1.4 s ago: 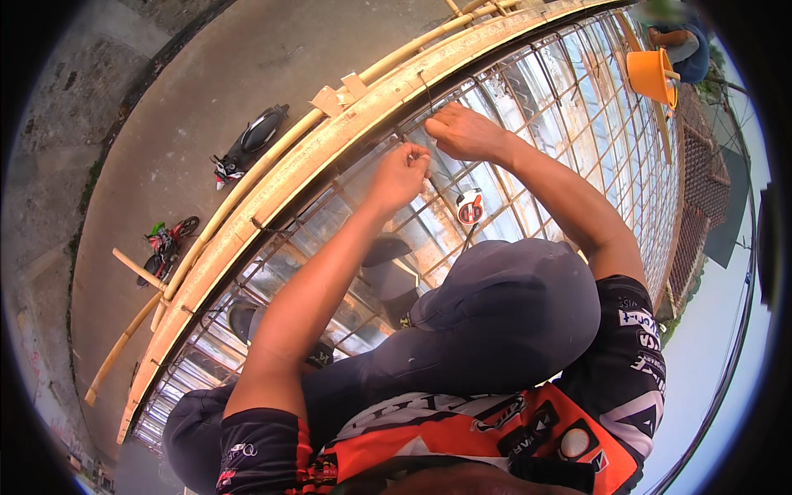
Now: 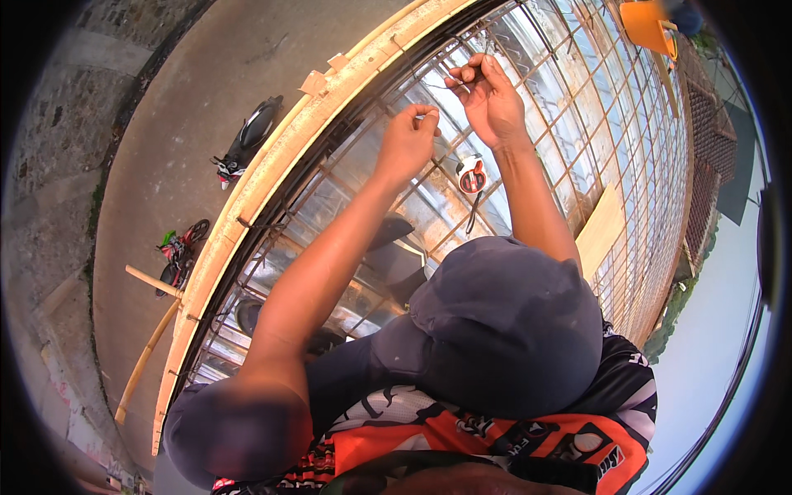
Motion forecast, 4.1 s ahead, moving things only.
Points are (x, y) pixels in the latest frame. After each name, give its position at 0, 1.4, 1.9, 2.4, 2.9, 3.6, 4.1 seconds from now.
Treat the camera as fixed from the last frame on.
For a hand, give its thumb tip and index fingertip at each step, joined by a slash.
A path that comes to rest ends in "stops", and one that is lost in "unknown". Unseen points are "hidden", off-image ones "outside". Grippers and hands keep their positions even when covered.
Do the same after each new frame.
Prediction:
thin metal tie wire: (439, 94) (420, 78) (419, 75) (431, 84) (416, 79) (418, 79) (430, 92)
left hand: (437, 112)/(434, 114) (420, 90)/(411, 73) (422, 75)/(408, 71) (434, 80)/(419, 81) (420, 110)/(426, 92) (415, 100)/(411, 91) (423, 82)/(417, 93)
right hand: (482, 63)/(464, 73) (428, 76)/(429, 79) (428, 72)/(433, 75) (451, 85)/(442, 81) (430, 74)/(445, 81) (430, 66)/(419, 69) (447, 92)/(433, 90)

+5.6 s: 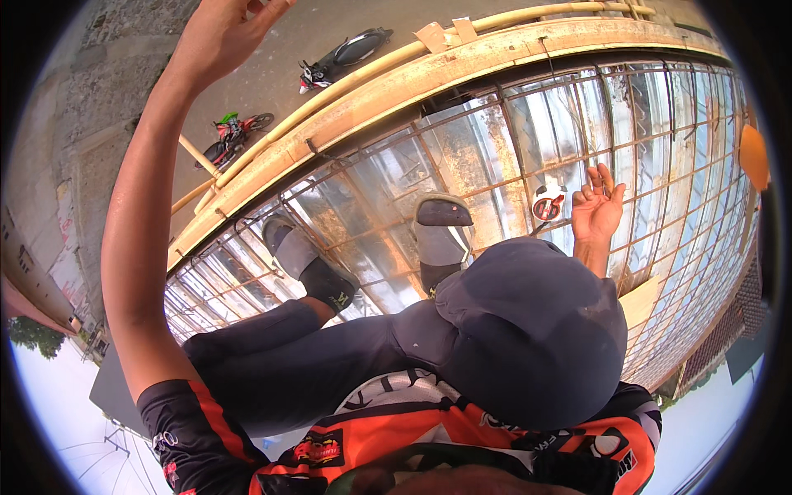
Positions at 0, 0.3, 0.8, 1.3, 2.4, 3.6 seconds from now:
left hand: (287, 1)/outside (239, 181)/(235, 172) (326, 202)/(324, 181) (351, 161)/(359, 146) (356, 162)/(363, 145) (351, 156)/(352, 146)
right hand: (621, 182)/(597, 174) (579, 164)/(538, 173) (390, 144)/(396, 136) (369, 175)/(376, 148) (372, 151)/(372, 144) (367, 153)/(371, 144)

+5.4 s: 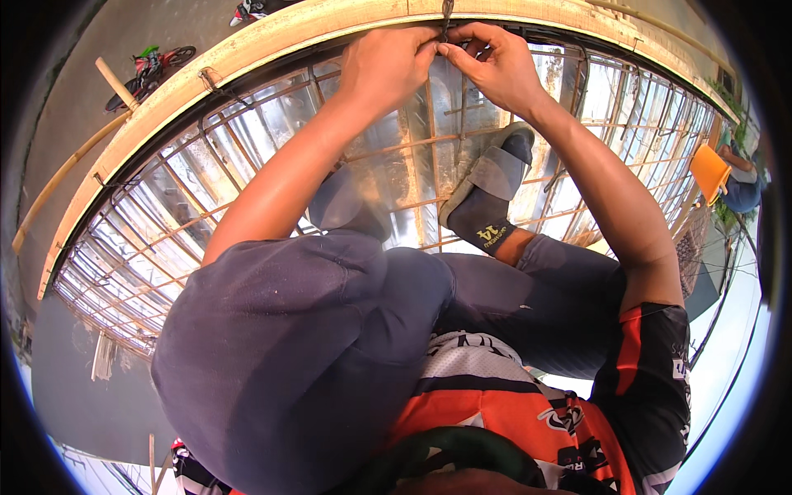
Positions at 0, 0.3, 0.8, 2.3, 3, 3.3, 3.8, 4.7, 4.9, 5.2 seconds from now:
left hand: (432, 49)/(427, 35) (437, 48)/(437, 37) (436, 50)/(434, 38) (449, 57)/(456, 44) (434, 45)/(436, 32) (435, 40)/(432, 33) (453, 48)/(449, 45) (436, 30)/(448, 38) (434, 27)/(451, 38) (425, 39)/(432, 45)
right hand: (442, 49)/(448, 38) (454, 41)/(455, 28) (454, 50)/(461, 28) (447, 42)/(447, 38) (449, 27)/(459, 34) (459, 40)/(472, 37) (447, 37)/(449, 36) (466, 50)/(460, 26) (458, 63)/(444, 32) (445, 45)/(441, 36)

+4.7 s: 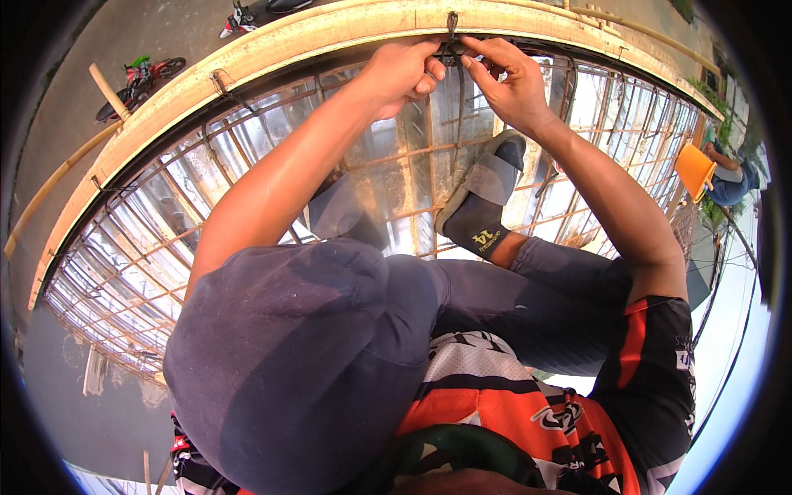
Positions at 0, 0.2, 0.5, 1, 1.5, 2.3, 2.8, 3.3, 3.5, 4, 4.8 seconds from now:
thin metal tie wire: (452, 52) (444, 51) (437, 54) (449, 54) (442, 50) (458, 42) (459, 56) (450, 62) (457, 85) (451, 76) (430, 75)
left hand: (434, 43)/(445, 52) (433, 40)/(449, 52) (426, 52)/(431, 58) (440, 60)/(441, 61) (432, 44)/(433, 50) (470, 77)/(474, 81) (460, 95)/(463, 102) (440, 98)/(446, 100) (436, 113)/(437, 112) (439, 78)/(422, 54) (427, 75)/(422, 58)
right hand: (463, 63)/(458, 40) (455, 76)/(442, 45) (444, 58)/(439, 49) (458, 49)/(458, 46) (450, 62)/(444, 44) (482, 12)/(485, 29) (493, 56)/(502, 50) (452, 131)/(456, 118) (539, 152)/(540, 146) (496, 164)/(507, 167) (429, 147)/(438, 166)

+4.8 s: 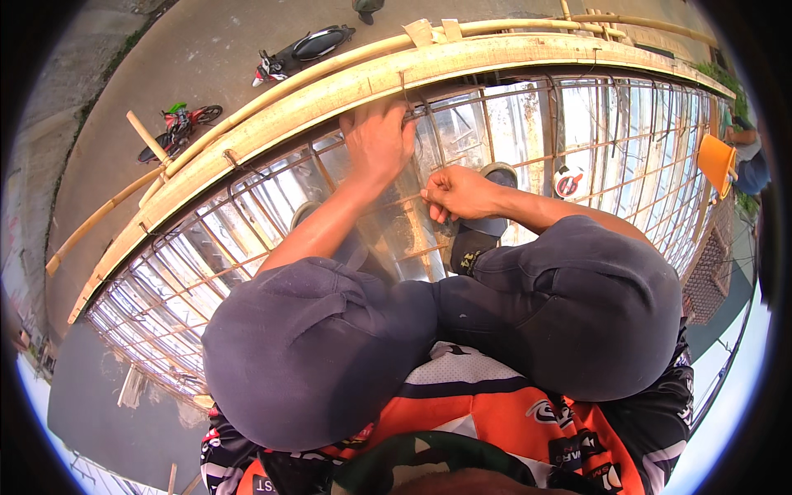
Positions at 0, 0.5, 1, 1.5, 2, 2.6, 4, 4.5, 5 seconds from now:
left hand: (414, 124)/(406, 109) (413, 129)/(403, 108) (411, 121)/(405, 109) (411, 126)/(401, 118) (426, 167)/(401, 158) (419, 134)/(410, 138) (424, 129)/(416, 137) (417, 131)/(400, 131) (424, 144)/(413, 153)
right hand: (424, 191)/(435, 208) (428, 132)/(426, 110) (420, 120)/(422, 104) (421, 119)/(425, 112) (423, 123)/(422, 106) (421, 119)/(421, 106) (428, 116)/(436, 109) (426, 123)/(430, 117) (425, 116)/(430, 112)

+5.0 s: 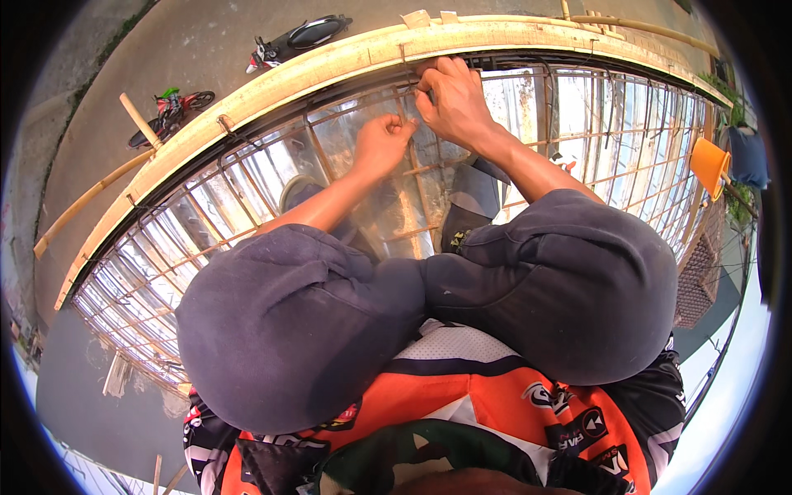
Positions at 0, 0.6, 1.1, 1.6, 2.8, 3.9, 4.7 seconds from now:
thin metal tie wire: (412, 101) (411, 100) (432, 91) (428, 85) (419, 81) hidden hidden
thin metal tie wire: (234, 135) (234, 135) (234, 135) (234, 135) (234, 135) (237, 124) (240, 119)
left hand: (417, 124)/(405, 134) (397, 111)/(394, 118) (426, 98)/(431, 103) (435, 93)/(439, 95) (412, 130)/(408, 122) (253, 134)/(259, 133) (249, 137)/(253, 132)
right hand: (419, 95)/(425, 92) (423, 111)/(428, 109) (439, 98)/(439, 96) (434, 78)/(441, 83) (520, 130)/(502, 112) (228, 100)/(231, 93) (261, 86)/(253, 86)

